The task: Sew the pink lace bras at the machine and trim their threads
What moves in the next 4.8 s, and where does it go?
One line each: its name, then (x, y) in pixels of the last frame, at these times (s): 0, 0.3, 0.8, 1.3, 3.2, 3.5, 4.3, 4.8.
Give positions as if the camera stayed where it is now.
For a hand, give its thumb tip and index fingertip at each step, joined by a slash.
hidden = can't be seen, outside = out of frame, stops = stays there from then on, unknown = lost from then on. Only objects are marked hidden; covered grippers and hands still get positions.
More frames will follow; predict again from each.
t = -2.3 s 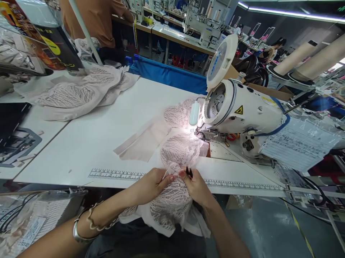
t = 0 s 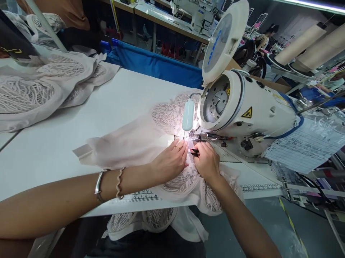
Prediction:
pink lace bra: (186, 179) (187, 177) (187, 176) (187, 175) (189, 162) (190, 159) stops
black-bladed thread snips: (194, 152) (194, 152) (191, 154) (191, 152) (199, 158) (199, 156) (201, 154) (206, 161)
right hand: (197, 150)/(195, 154) (196, 149)/(193, 150) (195, 149)/(189, 142) (196, 149)/(190, 144) (203, 158)/(191, 143) (203, 155)/(191, 144) (203, 150)/(190, 144) (206, 157)/(201, 153)

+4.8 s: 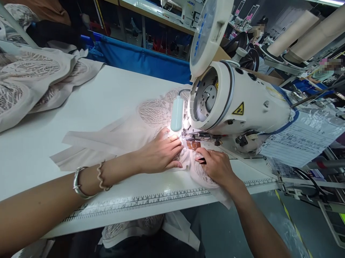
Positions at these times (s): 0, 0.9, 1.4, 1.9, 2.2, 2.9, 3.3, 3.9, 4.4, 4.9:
pink lace bra: (187, 159) (186, 154) (181, 147) (184, 145) stops
pink lace bra: (156, 112) (156, 112) (163, 104) (104, 66) (88, 68) hidden outside hidden hidden hidden
black-bladed thread snips: (201, 161) (196, 153) (214, 148) (161, 171) (147, 120) (184, 157) (177, 245) outside (204, 248) outside
left hand: (185, 165)/(180, 153) (183, 157)/(180, 147) (159, 105)/(157, 100) (43, 10)/(101, 37) outside/(76, 17) unknown
right hand: (200, 157)/(195, 152) (202, 152)/(185, 143) (207, 144)/(209, 141) (152, 160)/(148, 183) (149, 111)/(147, 115) (169, 151)/(153, 168) (164, 239)/(159, 255) outside outside outside

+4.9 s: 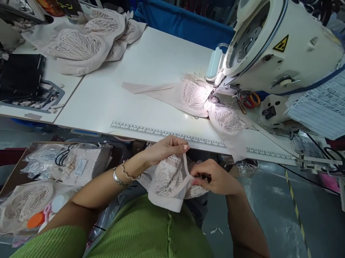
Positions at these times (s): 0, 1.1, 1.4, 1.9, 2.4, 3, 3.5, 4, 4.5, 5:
pink lace bra: (175, 181) (188, 164) (190, 164) (195, 166) (197, 172) (199, 171) (196, 165) (193, 162) (192, 161) (191, 160)
black-bladed thread snips: (205, 177) (230, 177) (228, 174) (244, 172) (220, 172) (219, 170) (246, 175) (235, 169) stops
left hand: (194, 150)/(177, 155) (171, 150)/(170, 149) (170, 148)/(171, 149) (173, 152)/(172, 154) (198, 167)/(190, 174) (198, 163)/(192, 171) (171, 155)/(173, 155) (173, 150)/(177, 153) (169, 147)/(171, 148) (169, 147)/(171, 148)
right hand: (193, 184)/(194, 187) (214, 170)/(212, 173) (215, 162)/(221, 170) (224, 168)/(227, 174) (199, 173)/(206, 166) (201, 167)/(203, 163) (230, 167)/(225, 171) (220, 162)/(219, 162) (221, 159)/(220, 162) (223, 161)/(225, 162)

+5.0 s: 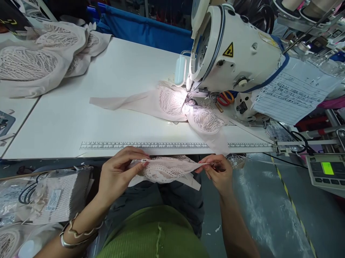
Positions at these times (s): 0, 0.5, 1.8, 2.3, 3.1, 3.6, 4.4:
pink lace bra: (170, 171) (169, 171) (176, 189) (184, 181) (180, 178) (176, 174) (176, 172)
black-bladed thread snips: (217, 167) (216, 167) (234, 184) (202, 174) (195, 169) (195, 175) (192, 177)
left hand: (147, 160)/(149, 161) (145, 160)/(147, 161) (159, 178)/(166, 174) (182, 172)/(182, 179) (184, 166)/(183, 172) (178, 160)/(177, 165) (176, 160)/(177, 165)
right hand: (205, 163)/(207, 164) (203, 165)/(204, 165) (208, 184)/(210, 191) (189, 173)/(188, 177) (189, 164)/(185, 165) (184, 169)/(182, 171) (176, 172)/(179, 174)

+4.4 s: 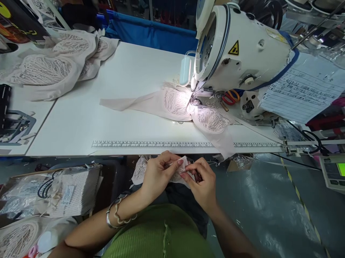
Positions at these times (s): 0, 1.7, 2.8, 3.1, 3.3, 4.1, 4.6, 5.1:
pink lace bra: (181, 171) (186, 172) (183, 176) (184, 176) (184, 176) (174, 176) (182, 177) (180, 178)
black-bladed thread snips: (197, 176) (203, 169) (196, 168) (197, 168) (196, 168) (195, 177) (195, 168) (236, 178)
left hand: (181, 159)/(183, 163) (185, 166)/(181, 166) (185, 166)/(185, 171) (184, 166)/(184, 171) (184, 167)/(184, 172) (178, 157)/(177, 163) (185, 165)/(184, 163) (159, 172)/(159, 176)
right hand: (181, 170)/(185, 173) (190, 161)/(191, 167) (185, 163)/(187, 167) (186, 166)/(188, 168) (184, 166)/(187, 168) (186, 174)/(186, 169) (186, 166)/(186, 166) (219, 168)/(217, 171)

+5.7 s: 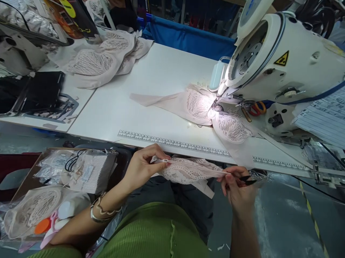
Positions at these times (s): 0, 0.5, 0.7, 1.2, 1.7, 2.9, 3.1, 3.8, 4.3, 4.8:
pink lace bra: (189, 172) (188, 171) (188, 171) (190, 187) (171, 195) hidden hidden hidden hidden hidden
black-bladed thread snips: (247, 181) (245, 175) (247, 175) (228, 212) (218, 202) (224, 126) (224, 120) (222, 121) (220, 119) (224, 114)
left hand: (170, 162)/(168, 163) (168, 159)/(166, 159) (168, 159)/(167, 160) (180, 186)/(183, 187) (139, 189)/(138, 186) (203, 115)/(202, 121) (201, 113)/(206, 118) (200, 110)/(206, 114) (203, 108)/(206, 113) (214, 128)/(205, 120)
right hand: (226, 171)/(226, 170) (223, 169)/(221, 171) (224, 168)/(225, 171) (208, 188)/(208, 193) (207, 187)/(205, 198) unknown

